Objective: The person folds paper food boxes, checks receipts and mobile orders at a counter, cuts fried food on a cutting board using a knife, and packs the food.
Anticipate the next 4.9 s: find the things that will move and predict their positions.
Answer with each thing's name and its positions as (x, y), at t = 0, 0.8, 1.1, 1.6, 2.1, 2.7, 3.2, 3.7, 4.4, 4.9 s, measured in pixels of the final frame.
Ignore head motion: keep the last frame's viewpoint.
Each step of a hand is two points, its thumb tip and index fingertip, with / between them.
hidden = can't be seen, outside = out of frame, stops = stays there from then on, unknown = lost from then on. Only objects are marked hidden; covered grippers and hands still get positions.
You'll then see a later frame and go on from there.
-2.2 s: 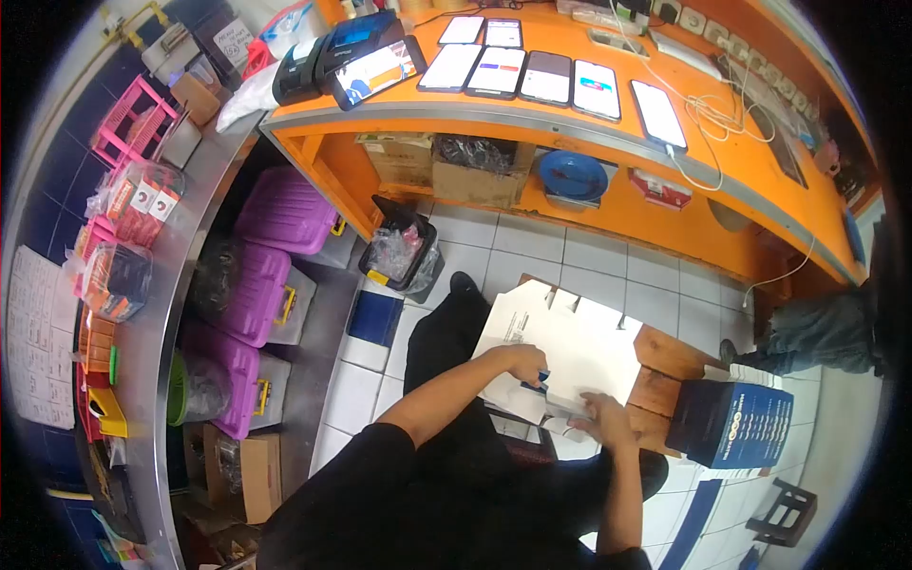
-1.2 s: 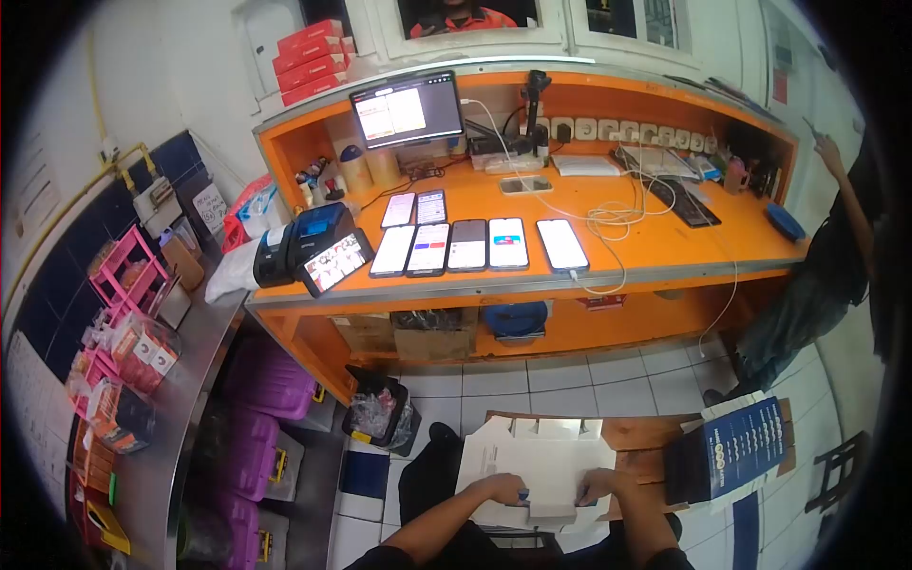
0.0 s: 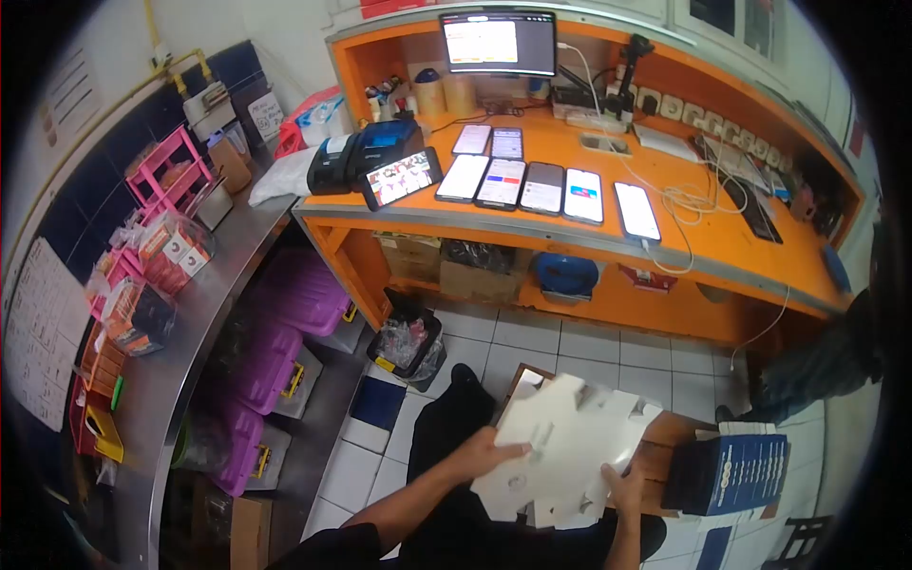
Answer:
flat white paper box blanks: (567, 449) (569, 453) (580, 444) (568, 458) (572, 429) stops
clear bag of navy and orange food boxes: (138, 316) (138, 316) (138, 316) (138, 316) (138, 316) (138, 316) (139, 306) (144, 246) outside outside
left hand: (530, 449)/(529, 447) (509, 438)/(511, 439) (537, 444)/(532, 443) (536, 427)/(536, 411) (448, 416)/(435, 412) (187, 349)/(192, 354) (105, 277)/(101, 288) (129, 177)/(134, 184) outside outside
right hand: (604, 470)/(618, 460) (627, 474)/(631, 455) (599, 468)/(618, 453) (650, 486)/(649, 476) (526, 522)/(534, 516) (572, 507)/(577, 509) (435, 439)/(441, 438) (207, 245)/(250, 215) outside outside

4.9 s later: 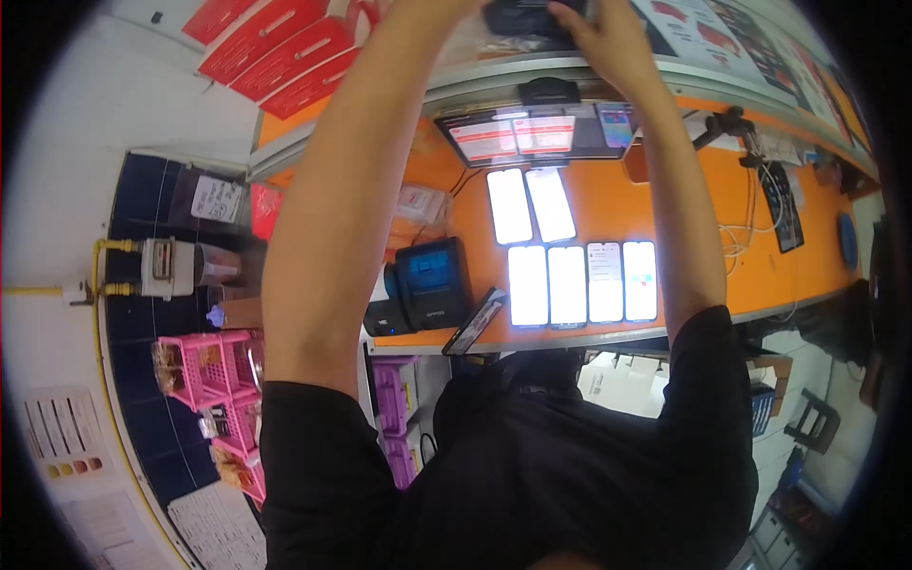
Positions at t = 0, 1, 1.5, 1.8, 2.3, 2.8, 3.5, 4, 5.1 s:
white printed receipt: (374, 283) (374, 283) (374, 283) (374, 283) (374, 283) (374, 283) (374, 283) (374, 283) (353, 314)
left hand: outside (434, 345)/(426, 336) (435, 346)/(430, 339) (429, 349)/(425, 342) (427, 354)/(424, 346) (425, 360)/(423, 353) (426, 378)/(423, 370) (407, 446)/(404, 440) (396, 491)/(395, 482)
right hand: (558, 2)/outside (481, 347)/(490, 332) (470, 352)/(478, 324) (472, 352)/(483, 324) (467, 351)/(479, 326) (465, 347)/(475, 327) (455, 410)/(448, 391) (372, 305)/(387, 290) (348, 311)/(341, 297)

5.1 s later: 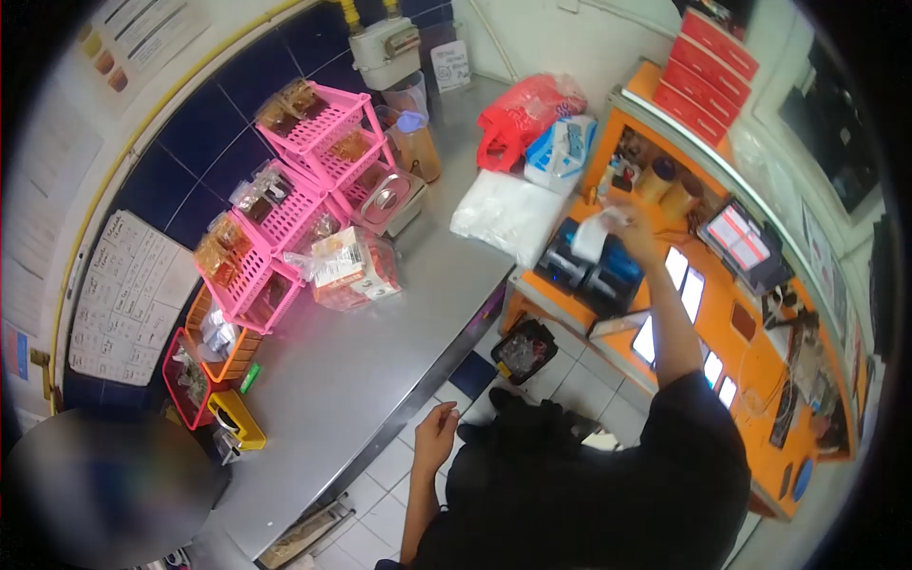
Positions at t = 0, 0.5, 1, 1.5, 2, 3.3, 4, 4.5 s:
white printed receipt: (593, 235) (351, 438) outside outside outside hidden hidden hidden
left hand: (455, 412)/(454, 403) (341, 463)/(326, 450) outside outside unknown
right hand: (600, 229)/(599, 217) (351, 428)/(338, 415) outside outside outside unknown

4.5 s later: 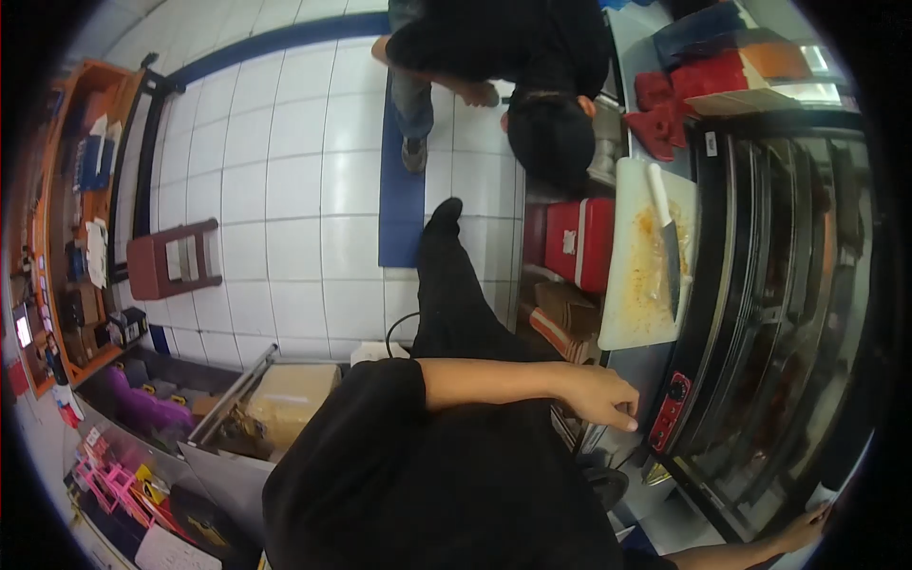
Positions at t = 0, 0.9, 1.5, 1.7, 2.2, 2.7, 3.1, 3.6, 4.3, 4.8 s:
left hand: (632, 427)/(626, 412) (636, 461)/(634, 443) (591, 503)/(582, 493) outside outside/(609, 559) (615, 557)/(590, 527) (616, 558)/(594, 527) (601, 536)/(582, 511) unknown

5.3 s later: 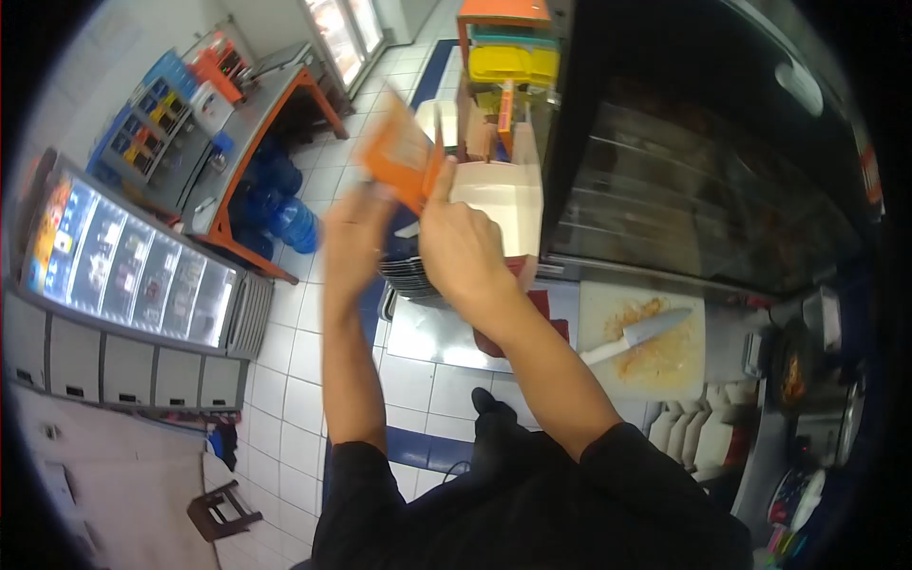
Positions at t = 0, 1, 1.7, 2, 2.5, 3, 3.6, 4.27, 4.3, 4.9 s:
navy paper food box with orange lid and white inside: (402, 164) (767, 449) (781, 497) stops
left hand: (388, 189)/(384, 199) (752, 450)/(758, 414) (699, 470)/(697, 450) (703, 482)/(700, 463) (694, 474)/(686, 458) (651, 445)/(639, 433) (708, 379)/(698, 356) (736, 378)/(734, 374) (737, 382)/(734, 379) (767, 378)/(766, 376)
right hand: (440, 222)/(467, 165) (758, 479)/(756, 476) (764, 437)/(773, 440) (739, 415)/(731, 411) (662, 475)/(656, 484) (642, 333)/(632, 329) (619, 343)/(593, 333) (731, 344)/(710, 334) (734, 345)/(711, 337) (793, 342)/(765, 313)

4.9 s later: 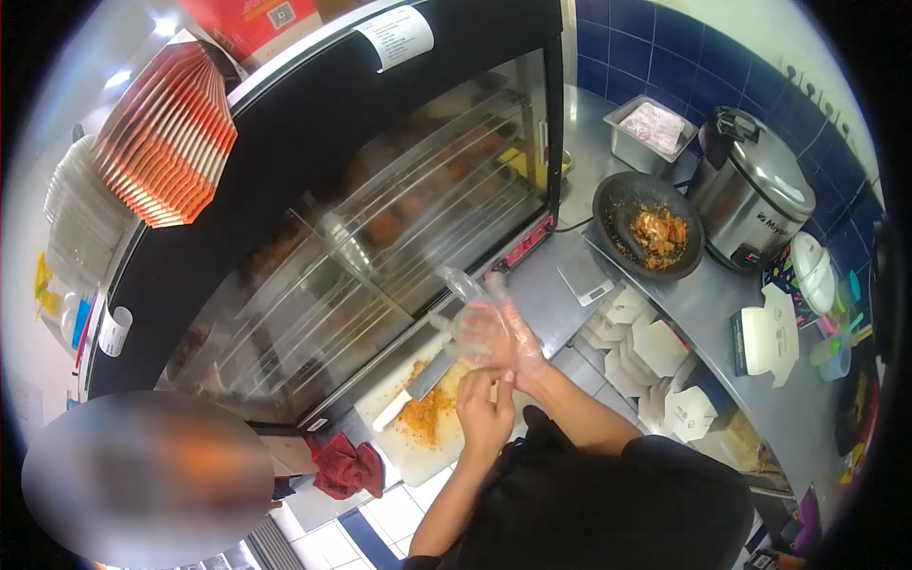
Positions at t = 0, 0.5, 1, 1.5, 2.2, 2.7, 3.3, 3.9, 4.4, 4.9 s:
white-handled kitchen knife: (422, 383) (422, 383) (422, 383) (433, 373) (472, 399) (429, 414) (420, 420) (448, 416) (433, 426) (422, 412)
sliding glass warmer door: (442, 185) (442, 185) (450, 194) (411, 218) (330, 315) stops
piece of fried chicken: hidden hidden hidden hidden hidden hidden hidden hidden (439, 156) (468, 394)
left hand: (508, 376)/(504, 375) (499, 340)/(490, 338) (499, 363)/(495, 354) (406, 409)/(393, 397) (474, 451)/(461, 446) (453, 462)/(440, 459) (454, 461)/(441, 458) (478, 453)/(466, 444) (458, 466)/(445, 456) (445, 463)/(431, 453)
right hand: (521, 296)/(469, 302) (577, 191)/(511, 176) (530, 156)/(547, 139) (487, 197)/(486, 178) (385, 114)/(385, 108) (376, 117)/(375, 112) (372, 97)/(367, 94) (398, 91)/(390, 86) (474, 162)/(457, 141) (486, 395)/(486, 382)

